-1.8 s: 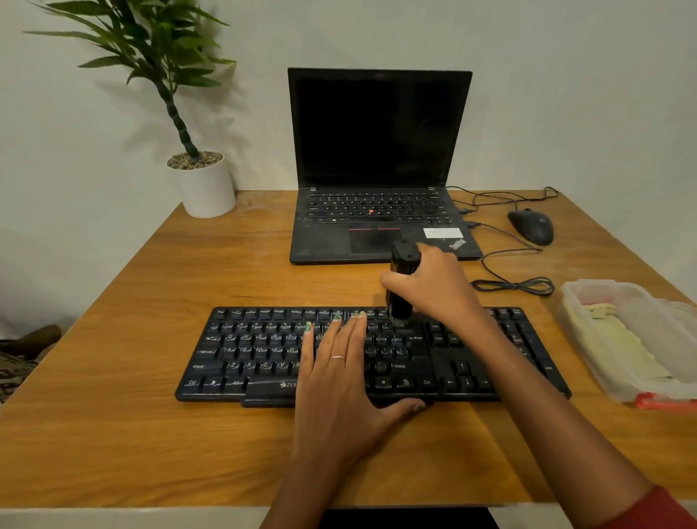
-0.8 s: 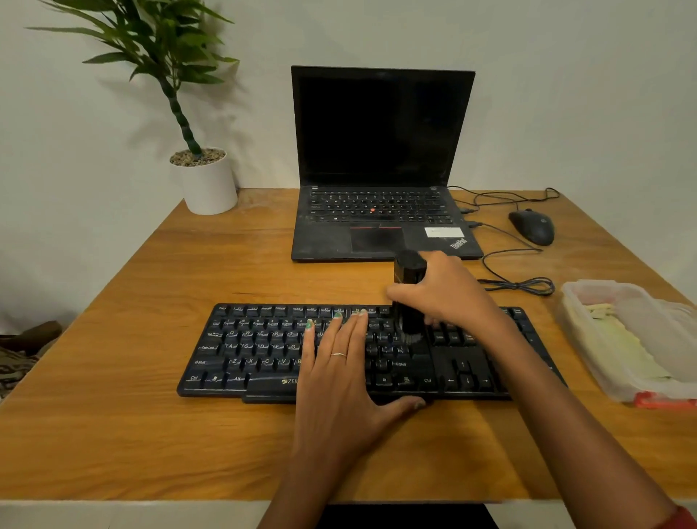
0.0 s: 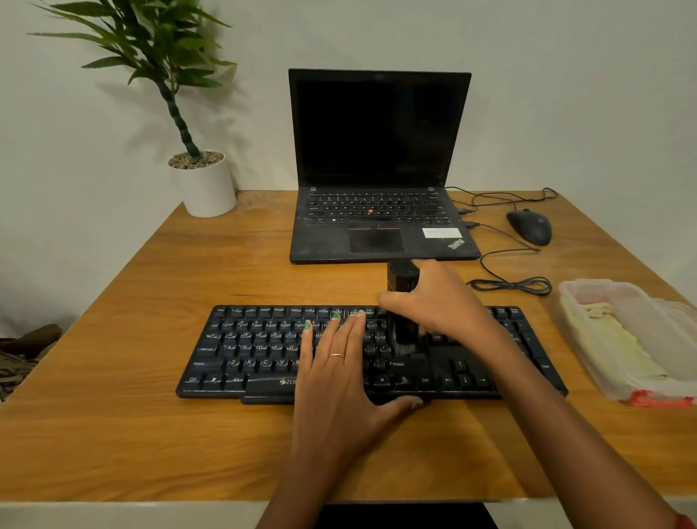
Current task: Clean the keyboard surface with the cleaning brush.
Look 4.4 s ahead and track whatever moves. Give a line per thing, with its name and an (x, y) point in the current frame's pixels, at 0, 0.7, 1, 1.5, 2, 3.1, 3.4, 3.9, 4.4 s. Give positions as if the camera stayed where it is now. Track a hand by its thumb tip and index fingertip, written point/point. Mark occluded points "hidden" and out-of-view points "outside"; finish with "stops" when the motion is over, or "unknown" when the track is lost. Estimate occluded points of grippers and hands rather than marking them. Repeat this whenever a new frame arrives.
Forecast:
black cleaning brush: (404, 303) (402, 305) (401, 310) (412, 315) (420, 310) (413, 321) (409, 331) (418, 342) (420, 356)
right hand: (380, 295)/(401, 297) (378, 296)/(398, 300) (377, 304)/(398, 306) (387, 304)/(409, 310) (394, 300)/(420, 309) (387, 311)/(406, 313) (382, 323)/(400, 324) (386, 334)/(400, 331) (388, 353)/(402, 348)

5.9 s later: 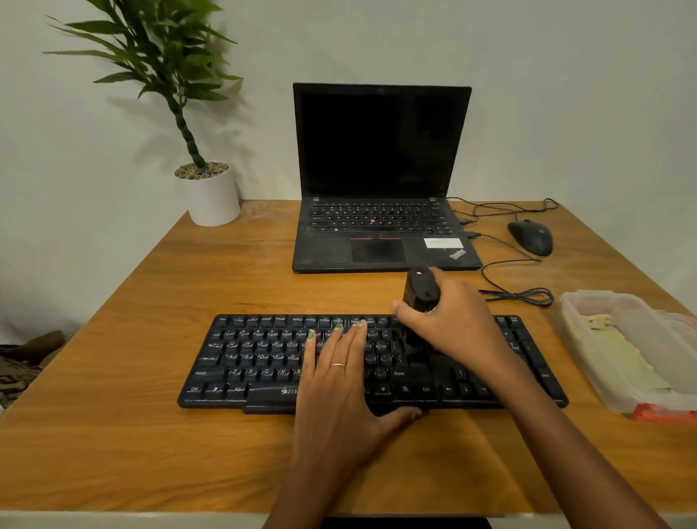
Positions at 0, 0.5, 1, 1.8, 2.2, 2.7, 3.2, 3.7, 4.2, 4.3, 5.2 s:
black cleaning brush: (418, 308) (407, 298) (406, 311) (394, 287) (389, 288) (390, 283) (389, 286) (401, 284) (397, 303) (397, 296) (390, 310)
right hand: (391, 305)/(412, 305) (384, 294)/(401, 288) (379, 304)/(397, 298) (375, 278)/(394, 280) (368, 281)/(385, 283) (370, 275)/(387, 278) (370, 280)/(385, 278) (382, 274)/(399, 276) (377, 292)/(394, 294) (377, 287)/(394, 292) (367, 302)/(387, 305)

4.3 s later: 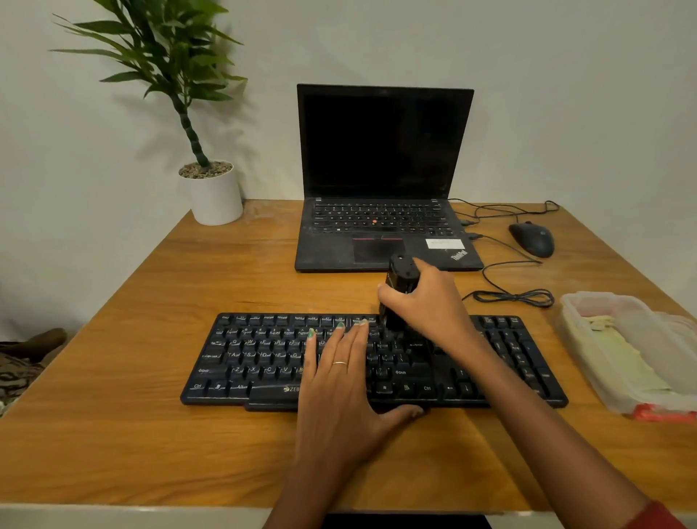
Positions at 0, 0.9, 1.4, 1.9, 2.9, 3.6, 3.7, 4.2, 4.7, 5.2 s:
black cleaning brush: (399, 296) (392, 309) (397, 307) (409, 304) (411, 326) (427, 315) (415, 329) (428, 328) (423, 331) (412, 328)
left hand: (427, 404)/(366, 336) (428, 404)/(363, 330) (426, 403)/(362, 329) (428, 404)/(363, 328) (378, 396)/(328, 338) (383, 389)/(331, 334) stops
right hand: (379, 286)/(396, 292) (370, 302)/(389, 305) (375, 297)/(396, 304) (389, 293)/(406, 296) (384, 315)/(404, 322) (404, 302)/(423, 314) (391, 316)/(410, 326) (405, 316)/(425, 328) (399, 319)/(421, 331) (388, 317)/(411, 328)

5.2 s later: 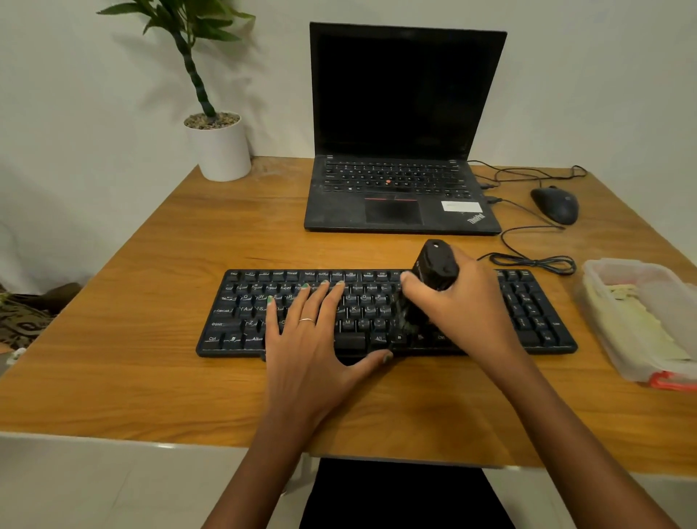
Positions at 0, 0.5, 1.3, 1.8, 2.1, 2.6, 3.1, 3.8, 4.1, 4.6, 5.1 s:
black cleaning brush: (426, 285) (417, 286) (410, 294) (410, 287) (415, 283) (415, 273) (412, 271) (408, 267) (417, 257) (410, 262) (411, 264)
right hand: (402, 273)/(425, 285) (393, 275)/(414, 283) (382, 283)/(400, 286) (381, 277)/(402, 279) (390, 271)/(411, 277) (389, 262)/(408, 268) (390, 259)/(409, 269) (387, 255)/(405, 262) (394, 246)/(414, 252) (390, 252)/(409, 254) (389, 254)/(407, 253)

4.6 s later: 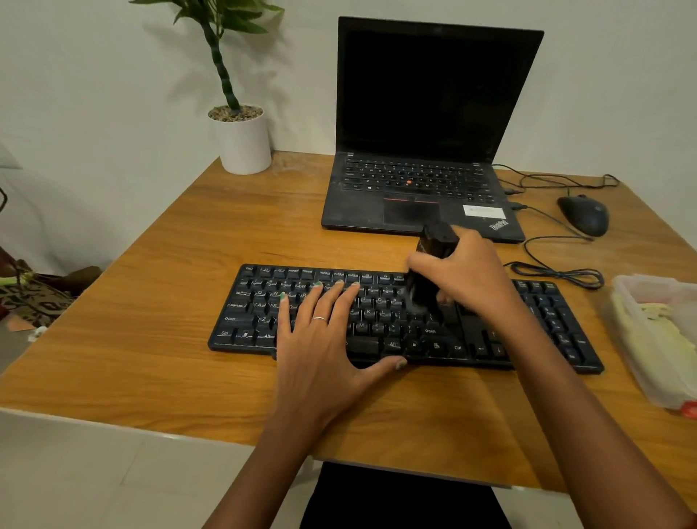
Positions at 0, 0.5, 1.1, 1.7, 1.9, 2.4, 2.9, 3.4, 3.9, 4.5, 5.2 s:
black cleaning brush: (429, 267) (430, 269) (431, 248) (416, 246) (413, 242) (410, 241) (409, 240) (409, 246) (408, 251) (410, 248) (410, 265)
right hand: (409, 255)/(429, 259) (408, 258)/(426, 257) (412, 236)/(429, 240) (396, 236)/(412, 238) (392, 232)/(409, 234) (389, 230)/(406, 232) (391, 229)/(404, 231) (388, 236)/(402, 236) (386, 247)/(407, 248) (391, 241)/(411, 247) (387, 254)/(408, 254)

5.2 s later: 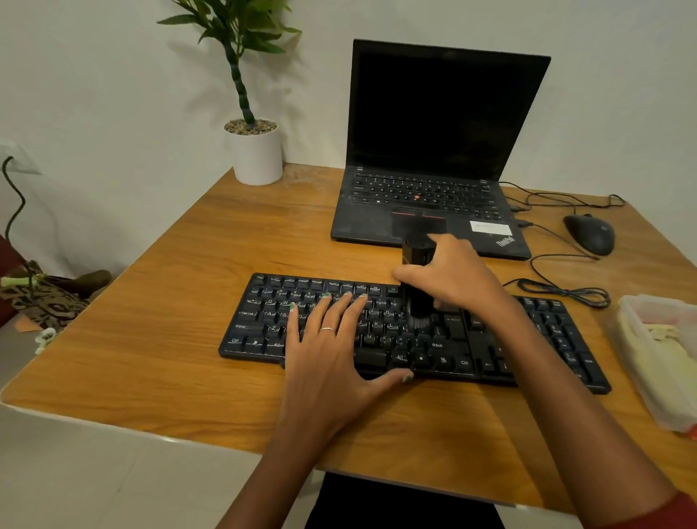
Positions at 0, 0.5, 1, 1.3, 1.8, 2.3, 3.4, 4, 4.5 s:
black cleaning brush: (418, 279) (419, 283) (413, 284) (416, 284) (410, 287) (412, 286) (418, 293) (428, 292) (425, 295)
right hand: (396, 267)/(417, 268) (398, 270)/(421, 271) (391, 275)/(412, 279) (395, 274)/(414, 278) (385, 281)/(408, 285) (390, 276)/(411, 280) (395, 284)/(415, 292) (406, 279)/(426, 288) (402, 286)/(424, 299)

